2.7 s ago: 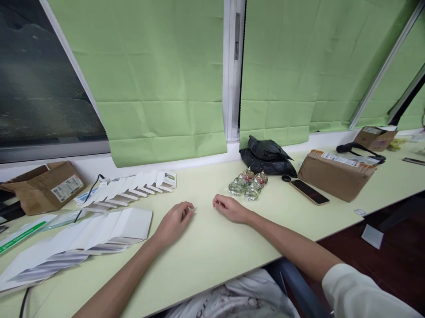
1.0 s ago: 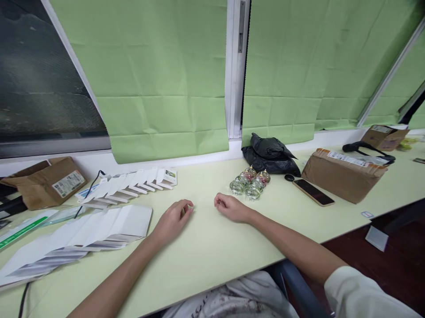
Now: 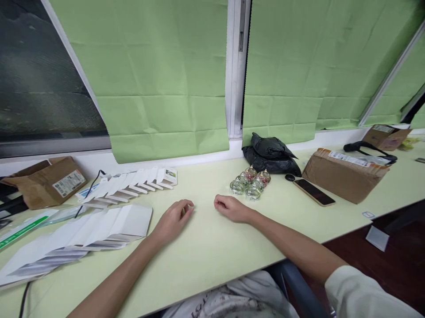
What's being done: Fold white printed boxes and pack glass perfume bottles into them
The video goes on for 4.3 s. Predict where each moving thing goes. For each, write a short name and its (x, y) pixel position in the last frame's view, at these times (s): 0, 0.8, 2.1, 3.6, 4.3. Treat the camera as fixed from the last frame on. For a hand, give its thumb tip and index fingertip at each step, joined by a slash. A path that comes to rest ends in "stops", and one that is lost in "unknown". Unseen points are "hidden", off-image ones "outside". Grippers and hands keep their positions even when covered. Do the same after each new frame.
left hand: (192, 208)/(193, 208) (191, 208)/(190, 210) (186, 215)/(189, 218) (193, 210)/(195, 209) (191, 207)/(194, 205)

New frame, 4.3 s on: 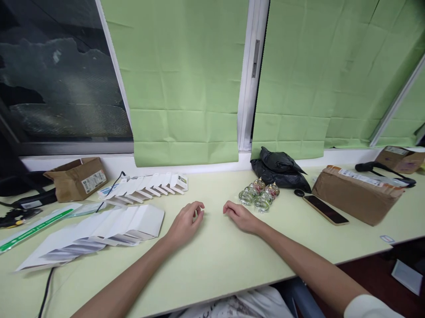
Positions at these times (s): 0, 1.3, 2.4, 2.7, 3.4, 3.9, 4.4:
plain white flattened box: (152, 222) (148, 222) (193, 211) (196, 205) (196, 206) (207, 211) (210, 211)
left hand: (203, 212)/(204, 211) (171, 214)/(173, 203) (198, 214)/(190, 207) (197, 201)/(196, 193) (195, 201)/(197, 201) (206, 212)/(207, 206) (204, 207)/(208, 207)
right hand: (230, 211)/(226, 214) (229, 214)/(224, 215) (229, 214)/(225, 215) (228, 214)/(224, 214) (223, 210)/(222, 214) (214, 212)/(209, 212) (217, 210)/(213, 210)

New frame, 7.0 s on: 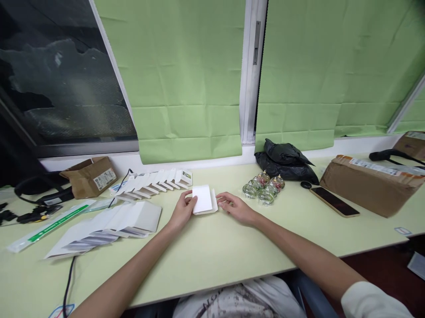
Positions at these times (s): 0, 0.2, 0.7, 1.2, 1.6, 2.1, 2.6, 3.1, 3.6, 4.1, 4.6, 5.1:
plain white flattened box: (203, 201) (196, 206) (159, 215) (199, 224) (204, 214) (205, 216) (214, 212) (206, 221) (164, 216) (157, 222) (156, 215) (156, 215)
left hand: (198, 196)/(194, 193) (192, 198)/(188, 194) (157, 206)/(153, 197) (200, 222)/(200, 213) (204, 217)/(198, 204) (204, 214)/(211, 212) (212, 221)/(210, 208) (204, 215)/(200, 213) (164, 206)/(161, 198) (158, 208)/(157, 197) (186, 194)/(190, 183) (194, 192)/(197, 181)
right hand: (220, 204)/(216, 199) (220, 205)/(215, 201) (220, 208)/(217, 206) (214, 220)/(213, 222) (215, 213)/(214, 211) (215, 212)/(216, 200) (214, 217)/(215, 208) (215, 211)/(219, 201) (217, 210)/(217, 208) (218, 209)/(217, 210) (220, 206)/(219, 209) (222, 202)/(222, 205)

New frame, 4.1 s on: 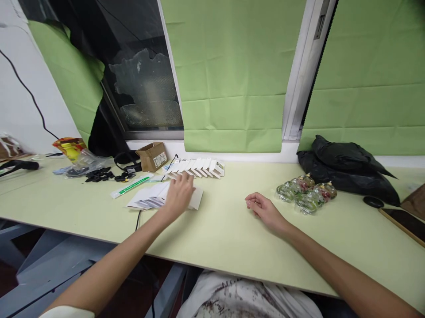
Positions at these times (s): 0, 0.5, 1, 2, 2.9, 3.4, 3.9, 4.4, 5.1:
white box with green printed picture: (218, 167) (218, 167) (220, 167) (247, 189) (244, 188) (244, 189) (246, 191) (247, 192) (244, 193)
left hand: (194, 187)/(194, 179) (217, 181)/(223, 171) (225, 180)/(228, 171) (238, 192)/(237, 183) (239, 191)/(234, 178) (239, 191)/(237, 181) (238, 189)/(243, 187) (240, 193)/(245, 191) (238, 190)/(234, 184)
right hand: (247, 202)/(246, 202) (249, 199)/(248, 202) (251, 196)/(251, 198) (257, 193)/(259, 192) (254, 194)/(255, 188) (254, 193)/(253, 195) (254, 193)/(251, 192) (255, 192)/(249, 193) (253, 195)/(256, 192)

